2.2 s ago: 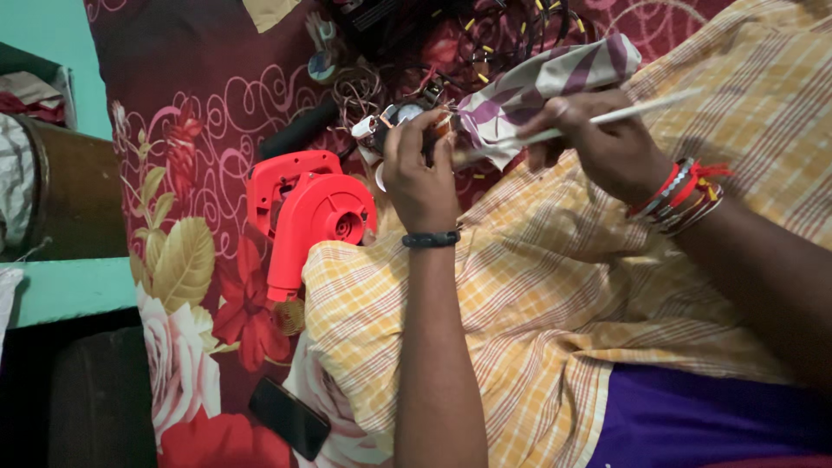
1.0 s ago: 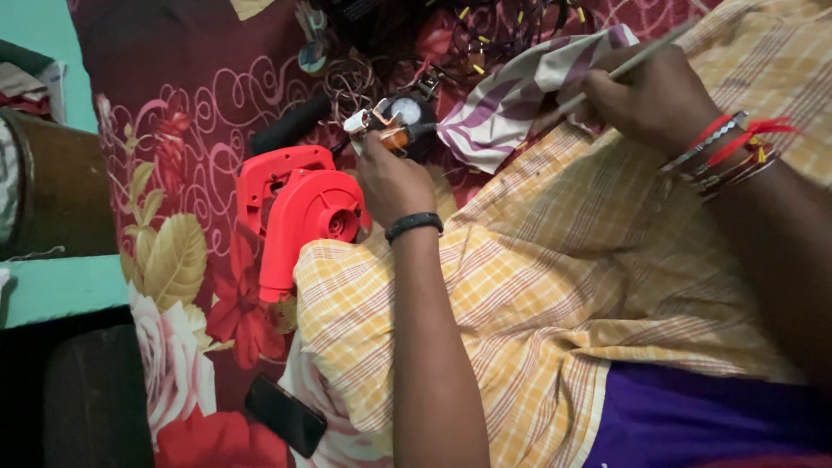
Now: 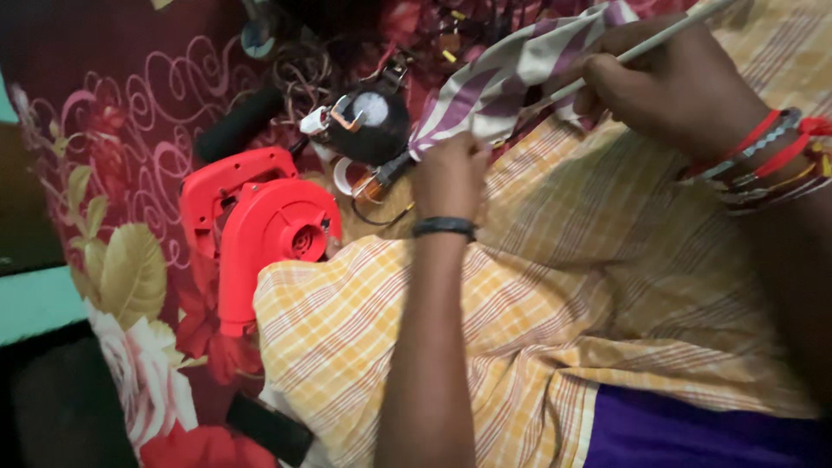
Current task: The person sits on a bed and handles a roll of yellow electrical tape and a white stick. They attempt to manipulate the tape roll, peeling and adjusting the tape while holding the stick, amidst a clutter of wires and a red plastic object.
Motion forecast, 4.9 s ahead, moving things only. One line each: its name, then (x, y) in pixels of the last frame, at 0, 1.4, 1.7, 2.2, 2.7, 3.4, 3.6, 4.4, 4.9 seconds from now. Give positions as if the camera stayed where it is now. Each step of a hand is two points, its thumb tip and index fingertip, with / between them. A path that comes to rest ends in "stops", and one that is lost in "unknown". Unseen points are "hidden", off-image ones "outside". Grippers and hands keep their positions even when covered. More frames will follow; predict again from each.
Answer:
white-handled paintbrush: (618, 60) (601, 64) (599, 64) (534, 99) (524, 181) (501, 81) (504, 62) (500, 71) (501, 57)
purple and white striped cloth: (514, 81) (514, 81) (514, 81) (514, 81) (514, 81) (519, 89) (506, 97) (504, 108) (504, 107)
left hand: (484, 146)/(479, 151) (347, 3)/(349, 11) outside (383, 50)/(432, 61) (412, 95)/(420, 114) (514, 144)/(486, 115) (511, 143)/(487, 115) (514, 152)/(491, 131) (513, 150)/(490, 133)
right hand: (593, 63)/(574, 74) (570, 63)/(555, 79) (571, 66)/(550, 75) (531, 110)/(488, 66) (494, 188)/(481, 163) (485, 81)/(493, 68) (479, 63)/(480, 62) (486, 78)/(477, 59) (491, 63)/(476, 50)

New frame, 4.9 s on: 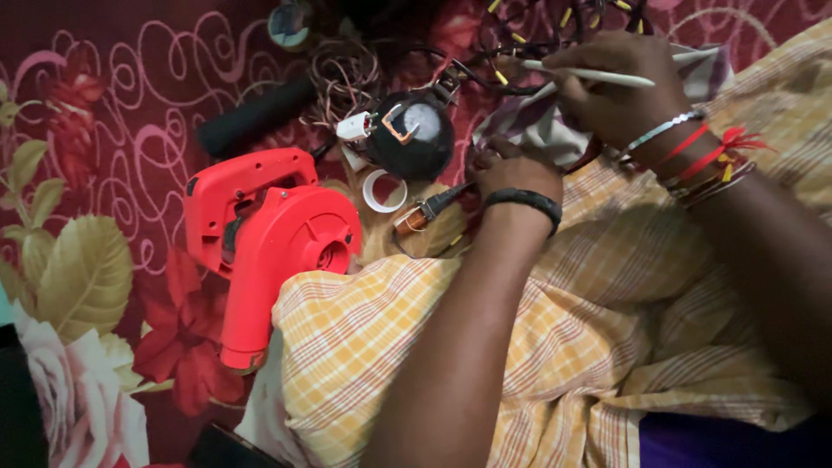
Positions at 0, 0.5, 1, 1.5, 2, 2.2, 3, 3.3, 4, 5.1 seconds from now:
white-handled paintbrush: (578, 73) (575, 85) (563, 100) (574, 97) (581, 96) (578, 95) (586, 96) (599, 85) (604, 54) outside
orange two-pin plug: (507, 68) (507, 68) (507, 68) (507, 68) (507, 68) (507, 68) (507, 68) (507, 68) (507, 68) (501, 97)
purple and white striped cloth: (553, 124) (557, 128) (554, 122) (551, 128) (549, 129) (548, 130) (547, 132) (546, 132) (609, 93) (609, 93)
left hand: (544, 167)/(518, 149) (551, 171)/(517, 159) (555, 169)/(519, 149) (542, 165)/(511, 151) (539, 165)/(512, 153) (543, 165)/(515, 152) (538, 164)/(514, 153) (533, 165)/(511, 154) (521, 145)/(509, 147) (519, 125)/(506, 127)
right hand: (566, 77)/(553, 63) (562, 87)/(547, 82) (547, 105)/(542, 92) (557, 94)/(553, 91) (560, 93)/(559, 95) (555, 89)/(558, 90) (562, 88)/(559, 89) (564, 78)/(571, 84) (581, 40)/(567, 40) outside

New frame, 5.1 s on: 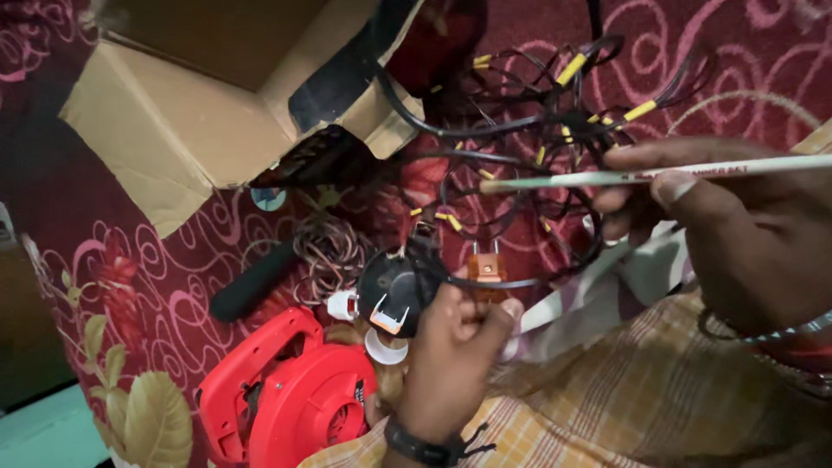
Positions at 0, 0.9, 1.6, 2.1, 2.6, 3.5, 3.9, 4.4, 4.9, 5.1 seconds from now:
white-handled paintbrush: (663, 174) (663, 318) (643, 321) (738, 335) (557, 257) (654, 93) (704, 93) (679, 107) (686, 101) (672, 100)
orange two-pin plug: (486, 273) (504, 276) (518, 292) (444, 276) (363, 284) (434, 213) hidden hidden hidden (454, 218)
purple and white striped cloth: (611, 286) (611, 286) (611, 286) (611, 286) (528, 333) (636, 220) (655, 252) (644, 247) (648, 239) (645, 237)
tangled black cable with yellow tape marks: (539, 143) (539, 143) (539, 143) (539, 143) (539, 143) (539, 143) (506, 195) (509, 219) (493, 265) (490, 227)
left hand: (511, 305)/(501, 293) (507, 300)/(486, 259) (525, 318)/(517, 287) (462, 294)/(459, 289) (374, 292)/(383, 288) (433, 218)/(425, 211) (404, 118)/(419, 129) (421, 100)/(440, 112) (437, 213)/(469, 209) (448, 205)/(466, 206)
right hand: (673, 177)/(631, 160) (663, 315)/(617, 283) (659, 307)/(618, 264) (677, 303)/(651, 251) (587, 304)/(591, 284) (661, 120)/(646, 119) (693, 111)/(669, 109) (665, 133)/(642, 128) (676, 126)/(646, 124) (661, 125)/(638, 124)

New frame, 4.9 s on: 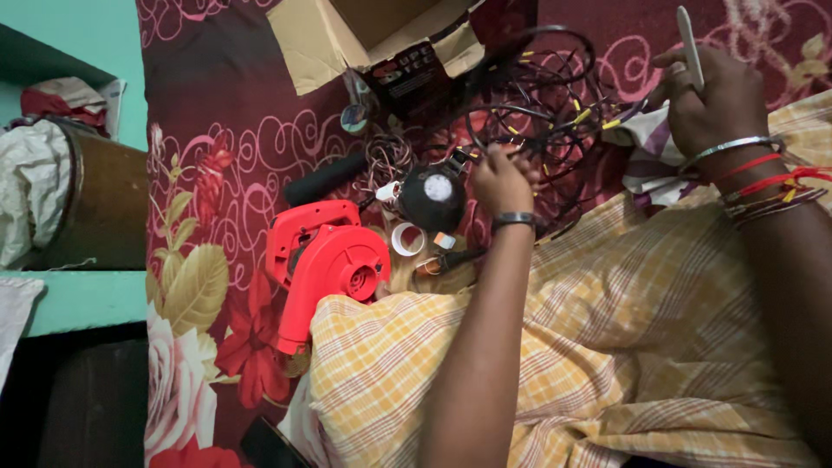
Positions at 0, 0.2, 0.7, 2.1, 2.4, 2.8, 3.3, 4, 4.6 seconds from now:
white-handled paintbrush: (690, 52) (681, 52) hidden (605, 128) (624, 143) (622, 163) (612, 181) (610, 198) (620, 191)
yellow electrical tape roll: (354, 118) (354, 118) (354, 118) (477, 181) (466, 164) (481, 152) (492, 166) (489, 186) (494, 177)
purple and white striped cloth: (653, 153) (651, 154) (651, 94) stops
tangled black cable with yellow tape marks: (539, 114) (536, 123) (544, 59) stops
left hand: (492, 144)/(517, 148) (496, 161)/(510, 166) (426, 137)/(433, 148) (487, 178)/(482, 182) (468, 165)/(465, 152) (439, 135)/(484, 123) (459, 152)/(492, 142) (459, 163)/(495, 162) (466, 159)/(496, 150)
right hand: (682, 68)/(662, 72) (671, 68)/(656, 73) (660, 63)/(639, 64) (564, 116)/(541, 122) (558, 149)/(541, 144) (564, 168)/(550, 152) (570, 177)/(562, 164) (554, 198)/(545, 203) (569, 177)/(549, 175)

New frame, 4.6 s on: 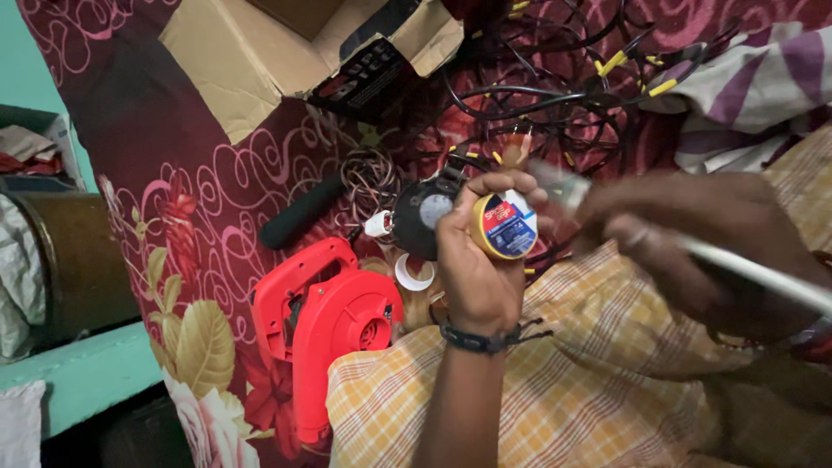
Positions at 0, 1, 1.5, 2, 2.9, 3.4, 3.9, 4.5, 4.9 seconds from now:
white-handled paintbrush: (695, 247) (624, 240) (635, 242) (674, 229) (663, 252) (659, 241) (653, 294) (664, 265) (673, 231)
yellow electrical tape roll: (504, 226) (527, 229) (531, 224) (544, 226) (540, 234) (546, 239) (535, 233) (549, 233) (537, 229)
left hand: (461, 199)/(500, 181) (493, 221)/(520, 180) (478, 202)/(534, 178) (513, 223)/(545, 179) (533, 271)/(557, 197) (545, 280)/(556, 200) (556, 278)/(536, 192) (560, 263)/(555, 201) (538, 245)/(541, 196)
right hand: (614, 228)/(582, 219) (537, 276)/(550, 195) (556, 248)/(555, 195) (583, 242)/(586, 208) (644, 270)/(612, 241) (593, 253)/(614, 209) (609, 294)/(587, 254) (589, 251)/(619, 225) (580, 254)/(628, 219)

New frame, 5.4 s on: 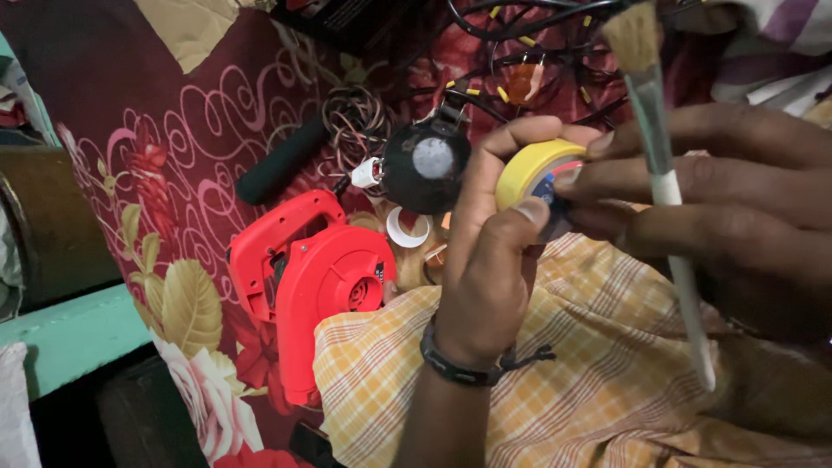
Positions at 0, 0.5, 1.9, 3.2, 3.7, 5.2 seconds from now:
white-handled paintbrush: (668, 202) (680, 202) (747, 379) hidden hidden (770, 107)
yellow electrical tape roll: (542, 189) (547, 194) (584, 235) (598, 263) (584, 256) (600, 261)
left hand: (532, 210)/(550, 139) (523, 228)/(552, 141) (573, 281)/(592, 201) (560, 295)/(607, 237) (540, 292)/(607, 236) (535, 253)/(602, 206)
right hand: (578, 239)/(614, 213) (586, 239)/(612, 219) (599, 303)/(650, 295) (639, 327)/(669, 301) (661, 325)/(686, 291) (662, 292)/(672, 240)

